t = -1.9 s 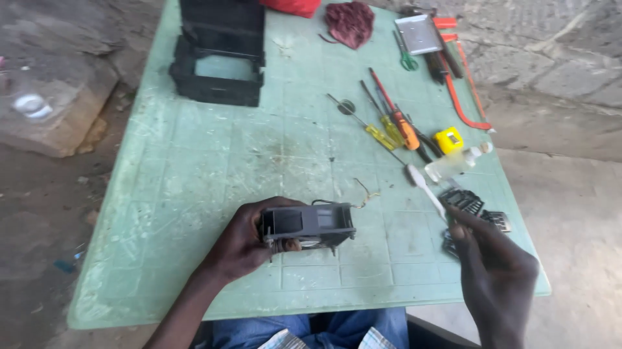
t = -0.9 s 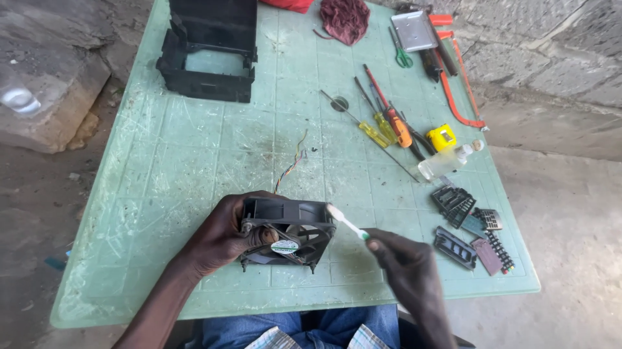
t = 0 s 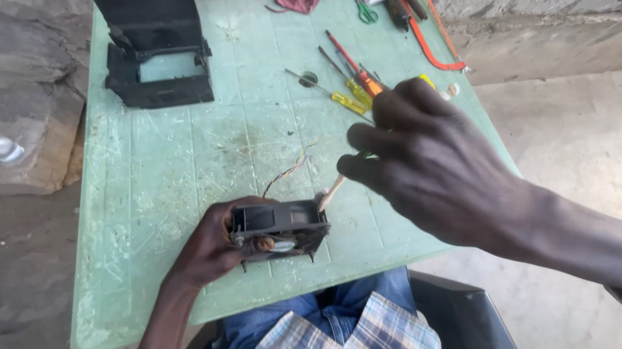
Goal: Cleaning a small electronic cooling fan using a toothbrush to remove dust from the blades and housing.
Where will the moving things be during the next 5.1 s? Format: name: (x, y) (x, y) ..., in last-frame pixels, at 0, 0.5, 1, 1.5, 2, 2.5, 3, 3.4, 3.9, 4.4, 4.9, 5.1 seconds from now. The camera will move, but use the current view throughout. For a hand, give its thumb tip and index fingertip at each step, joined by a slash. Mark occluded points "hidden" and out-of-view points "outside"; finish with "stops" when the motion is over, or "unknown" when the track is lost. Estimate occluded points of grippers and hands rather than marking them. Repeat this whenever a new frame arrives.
black square cooling fan with wires: (280, 229) (280, 225) (278, 230) (284, 229) (278, 231) (278, 227) (280, 221) (278, 227) (281, 214) (282, 198) (289, 198) (262, 207)
white and green toothbrush: (340, 181) (326, 189) (360, 113) (310, 200) (423, 116) (344, 195) (347, 189) (347, 202) (358, 201) (352, 178) (358, 190) (338, 206)
left hand: (273, 251)/(280, 212) (275, 236)/(279, 207) (272, 245)/(277, 211) (282, 247)/(286, 212) (273, 252)/(279, 208) (269, 225)/(266, 183) (257, 199)/(254, 168) (249, 211)/(244, 162) (254, 223)/(235, 171) (242, 204)/(231, 163) (217, 217)/(247, 163) (196, 210)/(252, 178)
right hand: (351, 175)/(352, 162) (353, 163)/(372, 185) (361, 127)/(348, 127) (322, 166)/(347, 178) (438, 130)/(435, 134) (320, 216)/(315, 192) (325, 202)/(317, 196) (319, 220)/(313, 194) (323, 223)/(321, 190) (323, 195)/(318, 185) (334, 202)/(317, 225) (309, 219)/(328, 253)

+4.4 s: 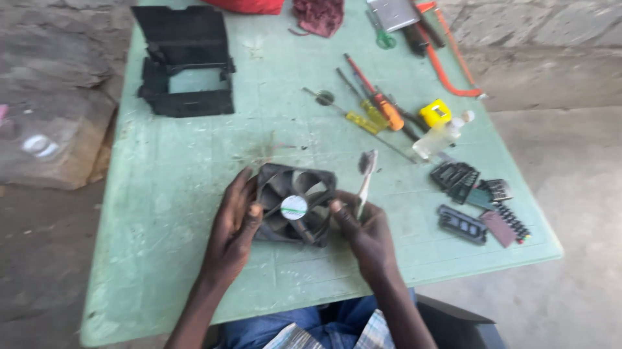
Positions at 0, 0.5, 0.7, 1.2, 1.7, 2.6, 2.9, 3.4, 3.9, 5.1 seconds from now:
black square cooling fan with wires: (294, 206) (301, 206) (274, 213) (263, 221) (291, 238) (281, 240) (280, 243) (280, 239) (277, 231) (286, 232)
white and green toothbrush: (363, 192) (369, 203) (348, 218) (336, 248) (336, 201) (337, 209) (395, 205) (360, 219) (359, 230) (353, 233)
left hand: (256, 208)/(248, 169) (233, 217)/(264, 169) (213, 210)/(267, 185) (195, 201)/(261, 183) (249, 193)/(302, 200) (233, 191)/(293, 202) (233, 194)/(294, 204) (225, 193)/(291, 199) (223, 195)/(289, 183) (240, 194)/(294, 186)
right hand: (334, 206)/(330, 197) (345, 213)/(327, 235) (319, 228)/(336, 263) (359, 256)/(314, 271) (349, 200)/(347, 198) (359, 207)/(346, 204) (418, 216)/(413, 203) (377, 219)/(371, 213) (372, 241)/(367, 234) (374, 238)/(366, 231)

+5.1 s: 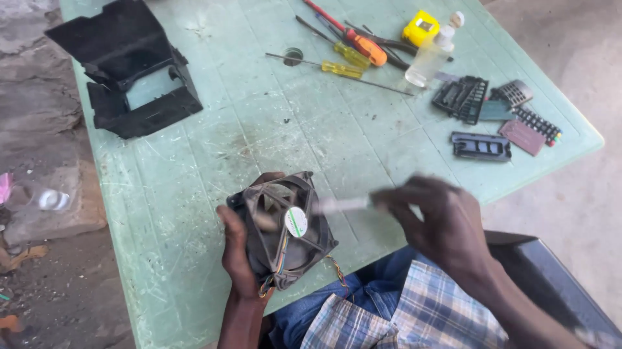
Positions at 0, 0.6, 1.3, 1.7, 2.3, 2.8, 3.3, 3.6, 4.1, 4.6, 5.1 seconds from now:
black square cooling fan with wires: (286, 229) (274, 229) (297, 223) (294, 222) (298, 221) (296, 218) (281, 218) (294, 215) (288, 215) (291, 216) (270, 218)
white and green toothbrush: (360, 203) (340, 209) (367, 212) (349, 216) (405, 192) (368, 194) (353, 245) (350, 224) (318, 249) (318, 245) (371, 206)
left hand: (222, 209)/(279, 177) (213, 216)/(270, 177) (298, 257)/(283, 184) (294, 258)/(285, 191) (296, 256)/(287, 189) (289, 251)/(282, 186) (251, 239)/(253, 177) (283, 252)/(273, 186) (275, 255)/(269, 186) (279, 251)/(268, 174) (231, 227)/(240, 164)
right hand: (384, 201)/(372, 197) (362, 204)/(362, 216) (386, 222)/(375, 209) (369, 220)/(359, 213) (427, 201)/(409, 203) (388, 208)/(379, 190) (375, 255)/(359, 244) (376, 233)/(358, 222) (354, 275)/(328, 242) (344, 251)/(324, 243) (406, 213)/(380, 201)

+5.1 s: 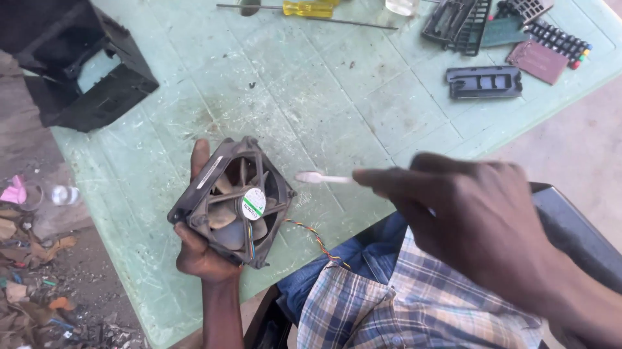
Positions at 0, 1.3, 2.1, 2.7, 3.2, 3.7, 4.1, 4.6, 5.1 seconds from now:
black square cooling fan with wires: (236, 204) (240, 200) (242, 207) (251, 204) (286, 176) (278, 174) (286, 174) (289, 171) (293, 171)
white and green toothbrush: (345, 179) (295, 177) (288, 183) (306, 174) (324, 185) (326, 182) (325, 190) (313, 207) (316, 183)
left hand: (181, 225)/(200, 145) (187, 204)/(215, 134) (194, 210)/(227, 138) (204, 196)/(235, 133) (300, 176)/(233, 118) (258, 168)/(244, 127) (285, 174)/(278, 136) stops
right hand: (386, 183)/(355, 173) (329, 168)/(305, 168) (309, 176)/(296, 174) (337, 172)/(322, 169) (346, 185)/(329, 182) (345, 179)/(333, 176) (346, 189)/(328, 185) (335, 210)/(314, 203) (350, 197)/(319, 176)

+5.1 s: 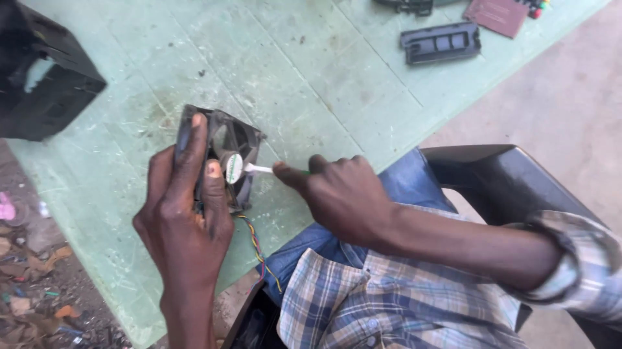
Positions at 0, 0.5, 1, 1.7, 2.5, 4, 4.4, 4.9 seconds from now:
black square cooling fan with wires: (224, 160) (225, 154) (204, 156) (214, 118) (202, 133) (204, 136) (196, 133) (199, 128)
white and green toothbrush: (269, 170) (267, 162) (286, 135) (256, 84) (362, 124) (275, 144) (266, 185) (273, 166)
left hand: (211, 161)/(198, 122) (211, 156)/(200, 115) (176, 152)/(168, 109) (205, 100)/(218, 47) (137, 169)/(227, 140) (179, 96)/(192, 75) (162, 97)/(176, 78) (143, 84)/(187, 75)
right hand: (305, 181)/(273, 161) (290, 177)/(271, 157) (318, 141)/(297, 128) (290, 83)/(261, 80) (389, 133)/(364, 132) (292, 139)/(276, 139) (283, 180)/(267, 187) (296, 159)/(281, 167)

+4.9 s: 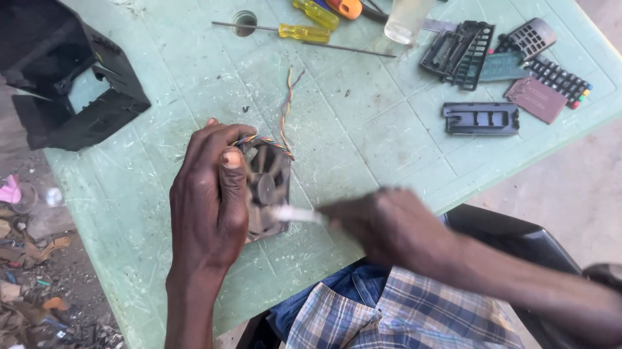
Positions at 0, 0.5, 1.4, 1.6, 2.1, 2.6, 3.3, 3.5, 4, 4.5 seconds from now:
black square cooling fan with wires: (262, 188) (281, 195) (281, 194) (279, 190) (241, 192) (240, 197) (254, 201) (248, 197) (250, 210) (243, 205)
white and green toothbrush: (313, 216) (300, 208) (317, 167) (309, 195) (298, 165) (264, 148) (286, 179) (289, 167) (276, 189) (297, 191)
left hand: (229, 154)/(253, 131) (255, 157)/(271, 138) (258, 159)/(278, 138) (257, 157)/(277, 139) (215, 160)/(222, 136) (215, 160)/(224, 127) (234, 157)/(242, 126) (236, 158)/(242, 137) (192, 142)/(227, 157) (168, 153)/(215, 166)
right hand: (337, 213)/(319, 216) (321, 214)/(306, 210) (345, 169)/(332, 184) (358, 192)/(337, 210) (325, 171)/(308, 158) (276, 143)/(313, 148) (308, 186)/(292, 177) (315, 169)/(297, 162) (302, 204)/(291, 185) (326, 199)/(308, 187)

